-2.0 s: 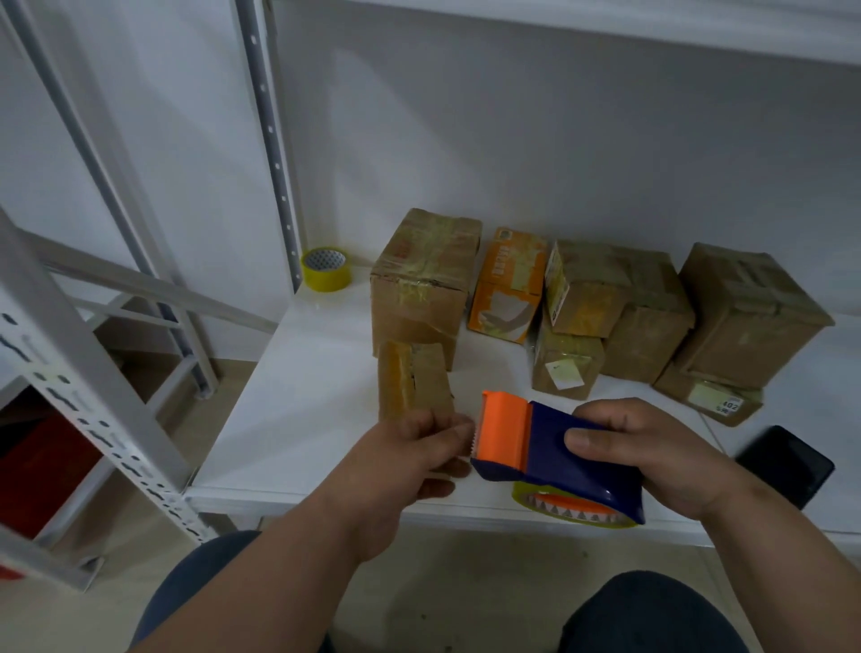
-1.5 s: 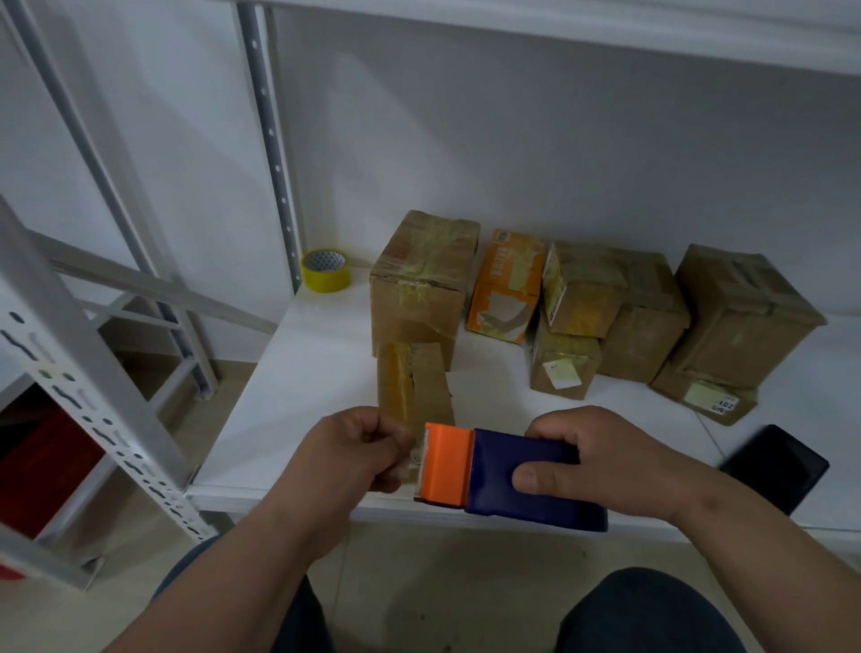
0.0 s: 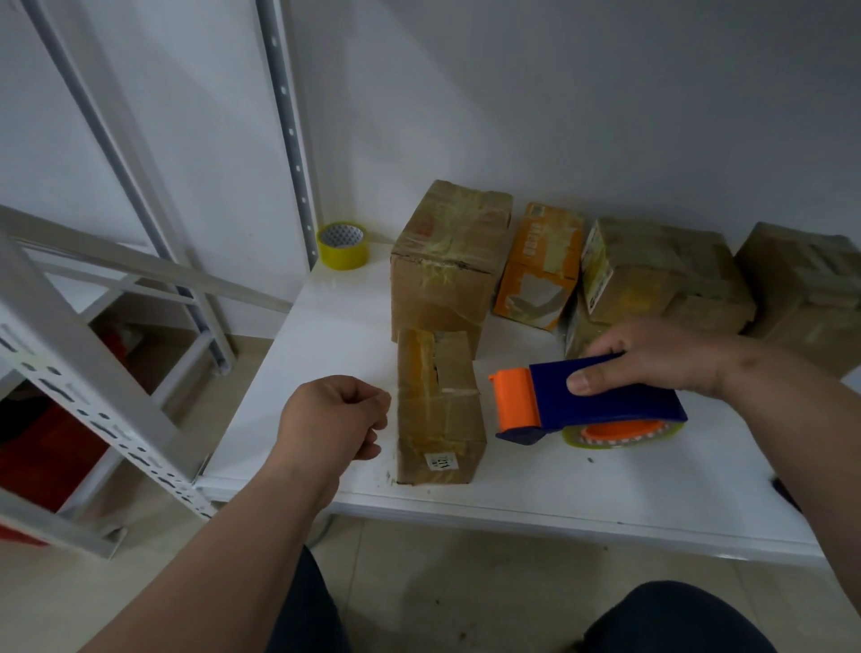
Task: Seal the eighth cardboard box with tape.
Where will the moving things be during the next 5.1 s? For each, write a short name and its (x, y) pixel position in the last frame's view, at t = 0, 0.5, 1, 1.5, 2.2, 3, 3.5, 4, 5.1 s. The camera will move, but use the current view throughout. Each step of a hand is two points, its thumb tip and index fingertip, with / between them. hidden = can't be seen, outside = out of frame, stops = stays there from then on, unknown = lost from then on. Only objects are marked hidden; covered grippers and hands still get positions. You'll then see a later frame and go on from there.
blue and orange tape dispenser: (587, 401) (570, 417) (558, 444) (560, 446) (584, 446) (570, 447) (570, 481) (620, 460) (604, 442)
small taped cardboard box: (439, 407) (439, 407) (439, 409) (458, 395) (457, 403) (452, 399) (454, 398) (476, 404) (442, 417)
left hand: (382, 392)/(387, 399) (393, 400)/(392, 406) (389, 406)/(407, 423) (492, 458)/(469, 366) (474, 451)/(466, 367) (474, 451)/(465, 368) (485, 465)/(463, 366) (464, 444)/(481, 383) (454, 377)/(464, 389)
right hand: (566, 376)/(572, 390) (531, 399)/(562, 406) (551, 436)/(559, 443) (542, 424)/(549, 437) (574, 422)/(571, 435) (540, 416)/(562, 436) (535, 442)/(549, 464) (598, 425)/(615, 452) (619, 440)/(581, 420)

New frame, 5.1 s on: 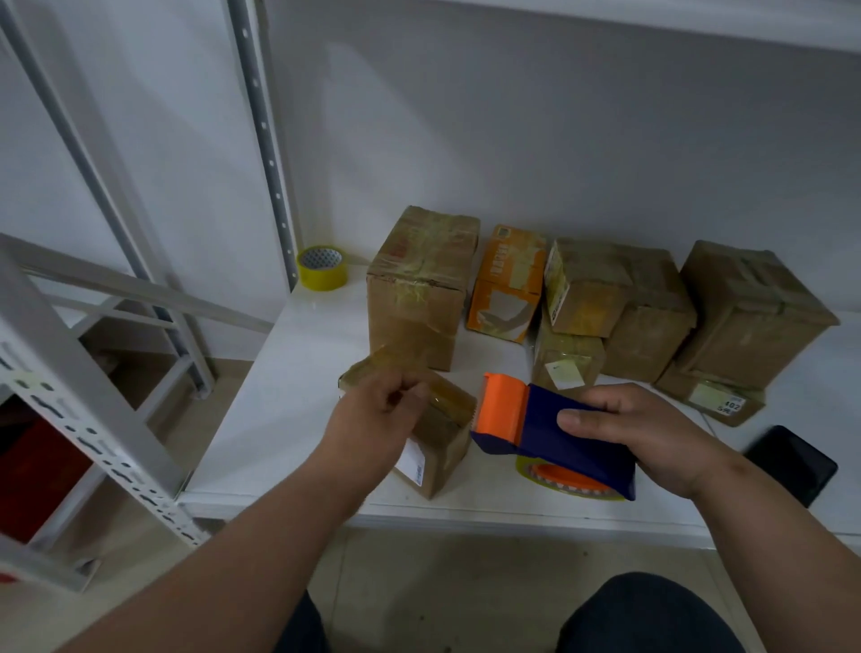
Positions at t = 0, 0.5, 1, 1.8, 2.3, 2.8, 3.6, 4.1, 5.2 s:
blue and orange tape dispenser: (557, 435) (545, 454) (533, 458) (540, 365) (529, 364) (552, 401) (593, 427) (606, 447) (605, 453)
small taped cardboard box: (420, 417) (420, 417) (420, 417) (420, 417) (420, 417) (441, 398) (462, 429) (461, 439) (463, 441)
left hand: (424, 383)/(434, 394) (460, 431)/(465, 432) (413, 429)/(427, 435) (401, 434)/(404, 432) (389, 412)/(397, 411) (395, 392)/(399, 395) (416, 413)/(417, 417) (423, 435)/(428, 439) (432, 480)/(460, 421)
right hand: (564, 429)/(541, 419) (566, 461)/(532, 451) (546, 453)/(541, 454) (514, 357)/(541, 353) (499, 355)/(527, 351) (520, 378)/(540, 391) (569, 393)/(580, 420) (563, 411)/(578, 445) (607, 447)/(613, 443)

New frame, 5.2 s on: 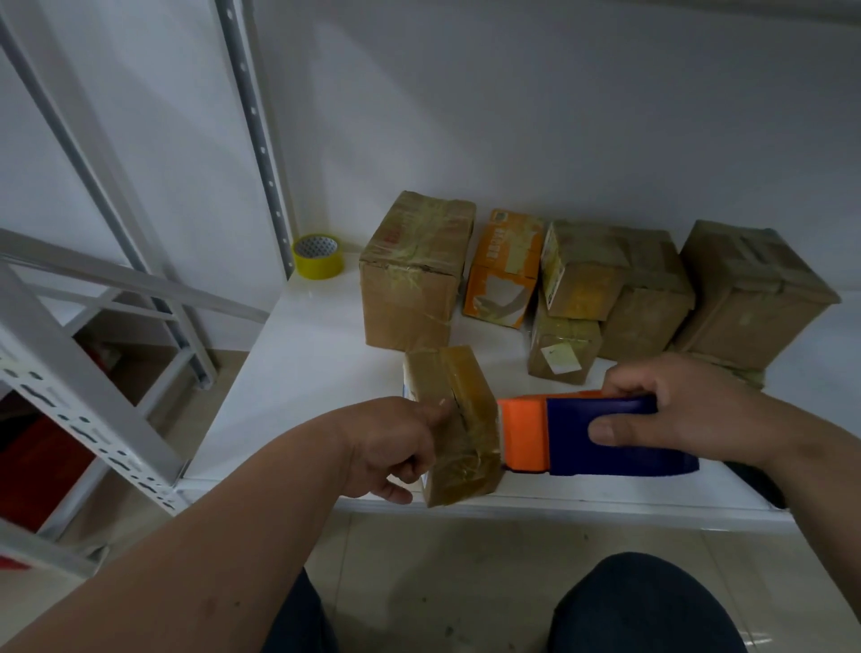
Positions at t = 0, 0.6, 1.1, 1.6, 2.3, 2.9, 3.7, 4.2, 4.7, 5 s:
blue and orange tape dispenser: (595, 434) (647, 409) (634, 421) (600, 445) (615, 412) (594, 400) (585, 405) (587, 428) (595, 423) (606, 426)
left hand: (424, 463)/(453, 405) (441, 418)/(446, 391) (481, 456)/(483, 457) (426, 436)/(431, 441) (380, 424)/(409, 428) (415, 428)/(413, 451) (422, 455)/(424, 471) (473, 415)/(458, 358) (491, 438)/(459, 371) (489, 438)/(459, 371)
right hand: (595, 427)/(603, 423) (629, 391)/(645, 400) (657, 409)/(638, 408) (609, 434)/(597, 437) (591, 403)/(616, 406) (559, 389)/(588, 389) (552, 396)/(574, 395) (569, 410)/(579, 421) (563, 400)/(582, 414) (592, 400)/(595, 415)

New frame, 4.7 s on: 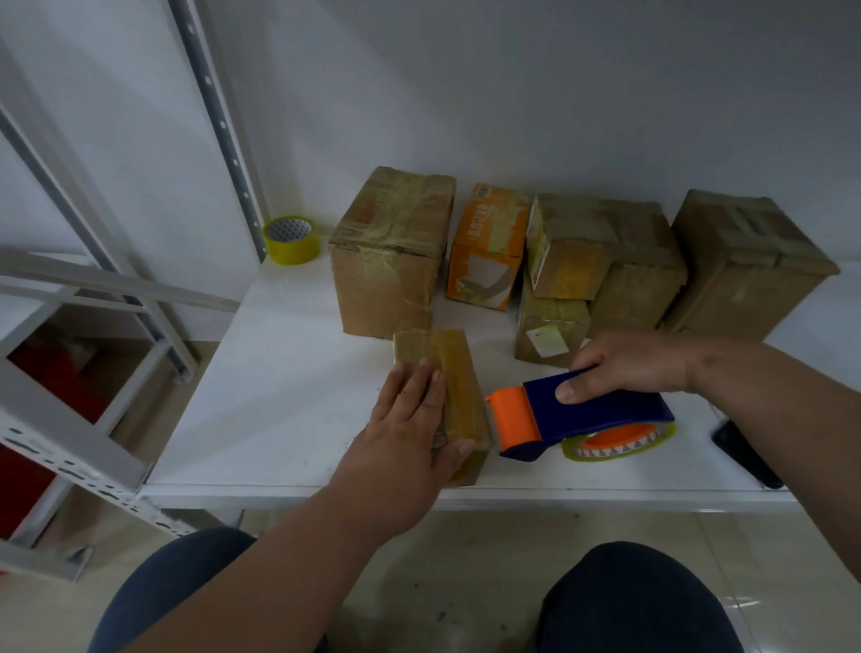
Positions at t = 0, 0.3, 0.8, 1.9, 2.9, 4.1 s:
blue and orange tape dispenser: (581, 413) (593, 416) (581, 411) (598, 409) (513, 474) (574, 322)
small taped cardboard box: (445, 405) (445, 405) (444, 405) (427, 406) (414, 392) (414, 392)
left hand: (470, 433)/(436, 361) (468, 432)/(436, 361) (470, 433)/(437, 359) (382, 435)/(437, 370) (395, 437)/(407, 449) (323, 352)/(326, 360)
right hand: (547, 390)/(568, 403) (578, 389)/(582, 404) (537, 379)/(566, 393) (614, 403)/(586, 401) (519, 479)/(532, 466) (583, 304)/(571, 323)

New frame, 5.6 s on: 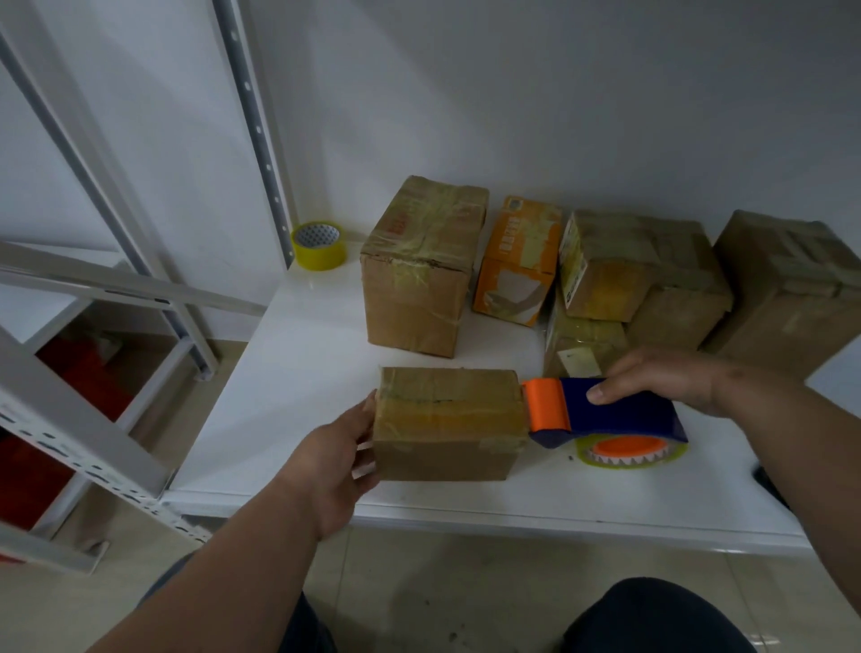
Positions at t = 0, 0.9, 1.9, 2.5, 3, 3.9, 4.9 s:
blue and orange tape dispenser: (605, 415) (608, 457) (639, 456) (623, 450) (621, 465) (580, 430) (593, 427)
small taped cardboard box: (448, 423) (453, 447) (465, 448) (466, 449) (462, 446) (466, 453) (438, 447)
left hand: (383, 398)/(404, 409) (406, 396)/(395, 346) (494, 463)/(471, 368) (497, 467)/(473, 370) (498, 464)/(472, 370) (486, 469)/(466, 364) (396, 402)/(387, 378)
right hand: (590, 405)/(594, 409) (591, 438)/(599, 450) (631, 439)/(620, 442) (580, 408)/(605, 433) (582, 421)/(585, 444) (588, 417)/(607, 430) (465, 477)/(489, 369)

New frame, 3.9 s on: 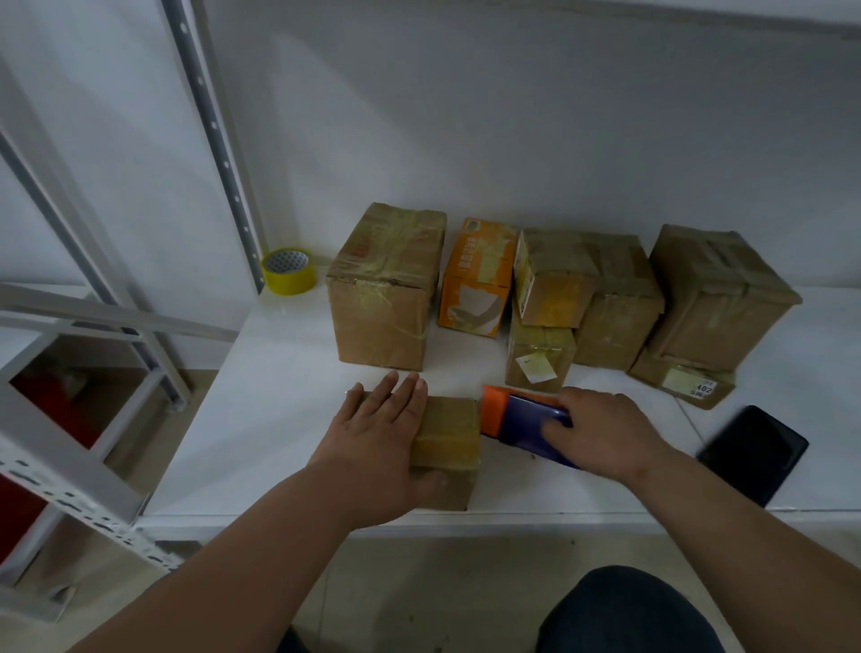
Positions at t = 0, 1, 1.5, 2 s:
small taped cardboard box: (424, 448) (403, 446) (392, 439) (354, 361)
left hand: (448, 467)/(427, 372) (362, 410)/(355, 390) (340, 398)/(346, 402) (307, 357)/(294, 346)
right hand: (541, 415)/(559, 425) (431, 477)/(449, 375) (416, 470)/(433, 375) (384, 391)/(398, 315)

